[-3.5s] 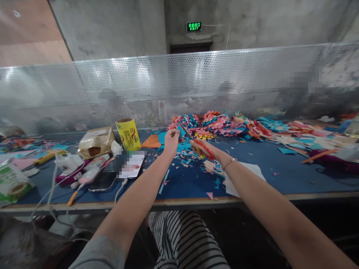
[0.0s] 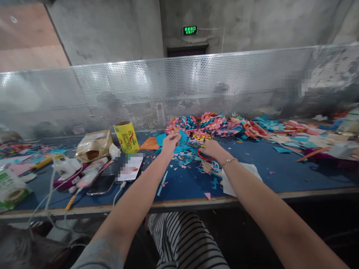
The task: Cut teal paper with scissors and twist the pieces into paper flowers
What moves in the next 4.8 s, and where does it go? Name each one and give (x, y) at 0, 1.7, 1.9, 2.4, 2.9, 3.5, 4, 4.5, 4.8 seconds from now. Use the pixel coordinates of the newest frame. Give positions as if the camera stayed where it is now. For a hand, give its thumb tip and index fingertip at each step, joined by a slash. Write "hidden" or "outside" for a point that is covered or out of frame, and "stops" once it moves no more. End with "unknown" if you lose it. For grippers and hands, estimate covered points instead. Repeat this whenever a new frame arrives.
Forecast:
folded teal paper piece: (182, 137) (179, 137) (181, 139) (187, 141) stops
left hand: (183, 135)/(180, 136) (180, 136)/(177, 139) (180, 138)/(178, 138) (186, 141)/(184, 141) (189, 140)/(188, 141) (187, 142)/(186, 138) (187, 144)/(187, 140) (186, 143)/(186, 139) (183, 142)/(185, 140)

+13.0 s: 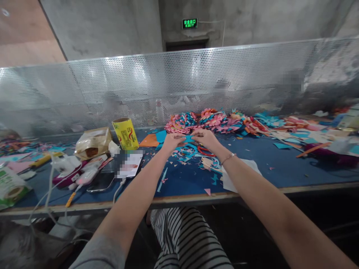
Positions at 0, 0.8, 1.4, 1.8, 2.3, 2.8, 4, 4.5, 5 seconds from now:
red-handled scissors: (202, 150) (202, 150) (202, 150) (202, 150) (202, 150) (203, 149) hidden hidden (195, 143)
folded teal paper piece: (188, 139) (189, 138) (189, 139) (186, 138) (184, 138) (184, 139) (181, 133) stops
left hand: (188, 138)/(186, 137) (189, 140)/(188, 138) (187, 138)/(187, 139) (183, 135)/(183, 138) (184, 134)/(181, 138) (183, 135)/(180, 138) (180, 128)/(178, 134) stops
right hand: (190, 139)/(192, 137) (189, 138)/(189, 141) (191, 137)/(192, 139) (194, 134)/(193, 138) (198, 138)/(198, 138) (203, 150)/(206, 149) unknown

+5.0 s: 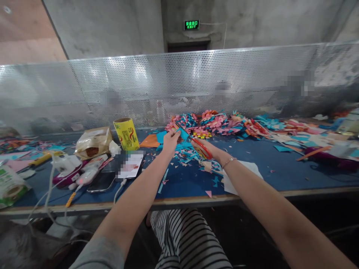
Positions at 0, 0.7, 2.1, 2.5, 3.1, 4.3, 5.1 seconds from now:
folded teal paper piece: (183, 134) (171, 134) (176, 130) stops
left hand: (182, 129)/(179, 136) (174, 133)/(171, 133) (181, 128)/(179, 131) stops

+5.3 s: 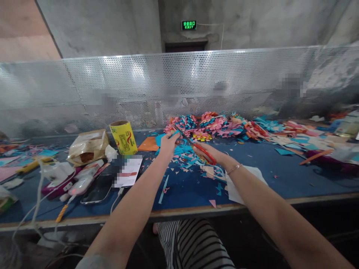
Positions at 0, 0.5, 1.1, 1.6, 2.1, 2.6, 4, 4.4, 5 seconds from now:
red-handled scissors: (197, 148) (197, 148) (204, 155) stops
folded teal paper piece: (175, 134) (176, 137) (182, 139) (189, 140) (190, 141) (189, 142) (190, 143) stops
left hand: (183, 132)/(180, 135) (185, 134)/(181, 137) (184, 136)/(181, 137) (192, 143)/(186, 141) (191, 144)/(186, 142) (189, 142)/(187, 142) (191, 140)/(187, 140) (192, 141)/(192, 141) (191, 140)/(189, 142)
right hand: (192, 149)/(195, 152) (191, 148)/(197, 153) (198, 145)/(201, 142) (192, 144)/(193, 145) (193, 146)/(194, 146) (195, 143)/(192, 142) (192, 144)/(193, 146) (191, 143)/(199, 147) (192, 146)/(197, 145)

